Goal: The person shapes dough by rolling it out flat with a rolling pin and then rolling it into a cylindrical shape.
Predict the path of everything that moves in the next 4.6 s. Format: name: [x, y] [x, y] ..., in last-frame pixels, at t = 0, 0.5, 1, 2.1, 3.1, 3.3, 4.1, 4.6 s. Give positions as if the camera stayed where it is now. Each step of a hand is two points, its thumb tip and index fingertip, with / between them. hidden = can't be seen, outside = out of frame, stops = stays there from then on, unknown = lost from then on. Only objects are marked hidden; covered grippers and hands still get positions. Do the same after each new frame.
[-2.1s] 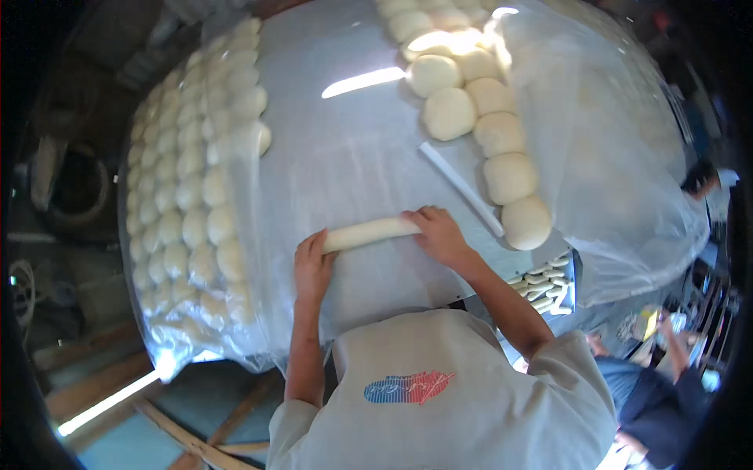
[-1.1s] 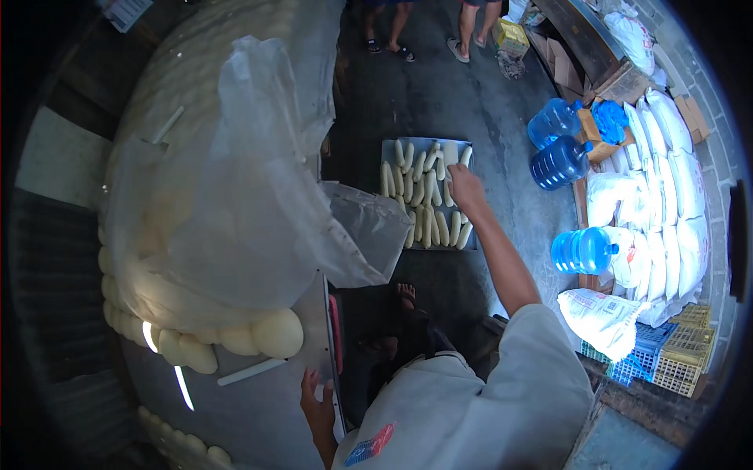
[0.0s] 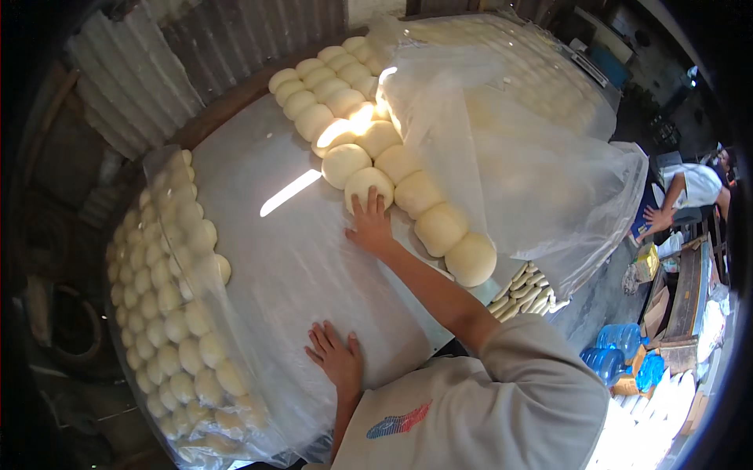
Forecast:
piece of pale dough: [368, 189] [346, 146] [309, 280] [310, 275] [300, 266] [300, 264] [314, 248] [321, 253]
white rolling pin: [407, 256] [407, 256] [407, 256] [304, 312] [273, 232] [285, 226] [311, 247] [339, 280]
left hand: [352, 335]/[325, 325] [355, 337]/[328, 325] [354, 335]/[328, 323] [276, 328]/[263, 326] [251, 222]/[229, 213] [266, 234]/[245, 218] [282, 220]/[256, 214] [317, 258]/[282, 252]
right hand: [351, 229]/[354, 197] [356, 137]/[345, 129] [334, 317]/[324, 291] [367, 292]/[354, 276] [273, 205]/[266, 176] [287, 219]/[280, 190] [293, 217]/[291, 189] [325, 254]/[327, 217]

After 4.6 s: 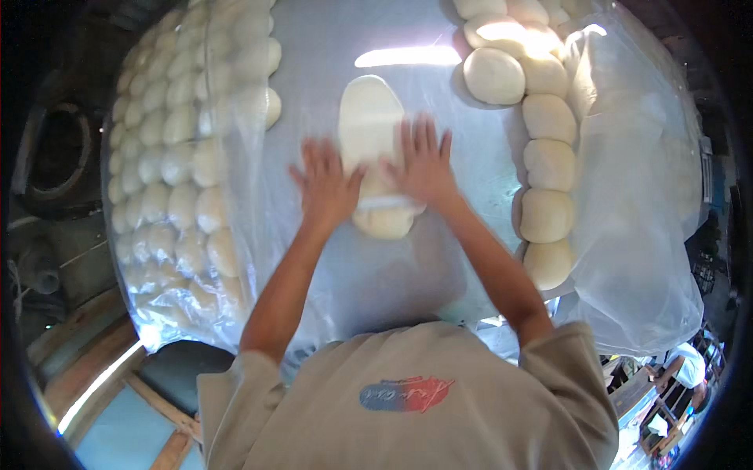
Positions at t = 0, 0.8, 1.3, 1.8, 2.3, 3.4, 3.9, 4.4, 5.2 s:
piece of pale dough: [375, 156] [376, 183] [379, 192] [379, 192] [380, 187] [375, 83] [391, 115] [391, 130] [390, 132]
white rolling pin: [382, 202] [373, 288] [373, 310] [455, 200] [506, 176] stops
left hand: [369, 162]/[328, 133] [365, 299]/[343, 272] [355, 332]/[354, 313] [336, 212]/[316, 188] [361, 92]/[355, 83] outside [372, 208]/[375, 199] [376, 244]/[371, 220] [376, 273]/[365, 247]
right hand: [382, 163]/[408, 120] [408, 289]/[418, 256] [428, 316]/[413, 300] [477, 257]/[479, 236] [389, 102]/[396, 79] outside [427, 199]/[418, 189] [422, 239]/[425, 216] [375, 251]/[381, 225]

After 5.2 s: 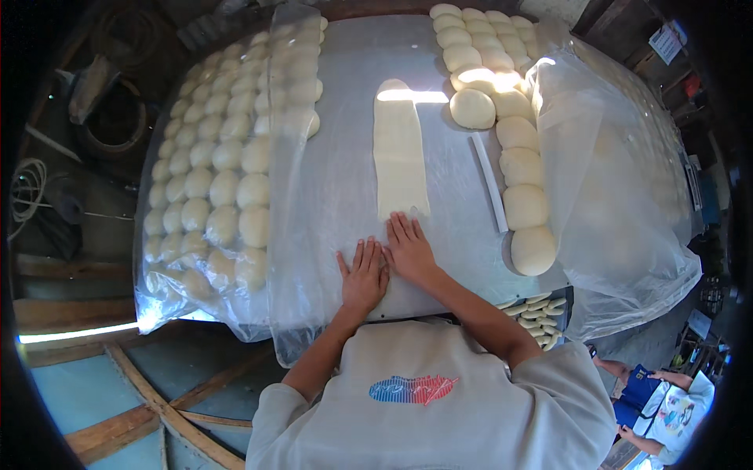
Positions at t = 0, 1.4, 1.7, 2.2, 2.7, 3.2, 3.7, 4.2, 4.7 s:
left hand: [384, 269]/[376, 244] [384, 273]/[376, 246] [379, 267]/[375, 248] [376, 101]/[371, 94] [377, 99]/[382, 97] [381, 92]/[381, 91] [381, 98]/[384, 96] [381, 123]/[384, 113] [396, 154]/[384, 133]
right hand: [385, 246]/[390, 224] [389, 240]/[395, 221] [391, 251]/[396, 226] [401, 121]/[406, 108] [408, 101]/[402, 100] [399, 90]/[400, 88] [407, 98]/[405, 96] [414, 122]/[411, 109] [405, 149]/[412, 124]

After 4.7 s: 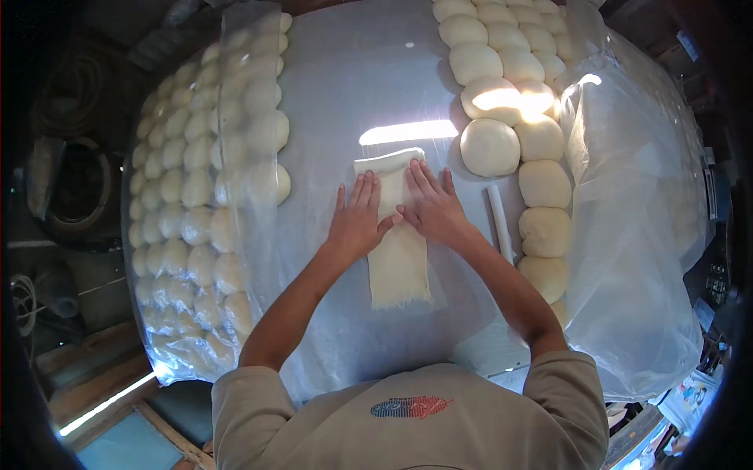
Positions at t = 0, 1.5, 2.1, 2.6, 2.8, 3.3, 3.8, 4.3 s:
piece of pale dough: [395, 221] [394, 258] [399, 283] [397, 295] [391, 296] [400, 277] [405, 297] [411, 309]
left hand: [392, 214]/[375, 183] [390, 304]/[370, 269] [380, 332]/[368, 291] [379, 310]/[380, 275] [365, 312]/[373, 287] [406, 269]/[383, 237] [388, 304]/[377, 269] [430, 315]/[419, 280]
right hand: [403, 205]/[411, 168] [423, 285]/[430, 258] [426, 308]/[437, 276] [423, 307]/[415, 278] [423, 310]/[412, 288] [389, 285]/[391, 255] [421, 294]/[430, 260] [410, 298]/[413, 268]

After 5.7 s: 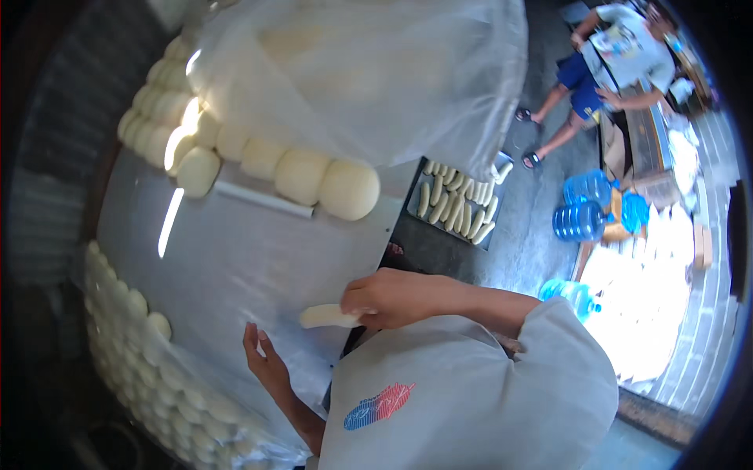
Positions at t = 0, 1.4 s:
left hand: [259, 332]/[248, 325] [464, 222]/[451, 223]
right hand: [366, 323]/[345, 313] [478, 260]/[482, 260]

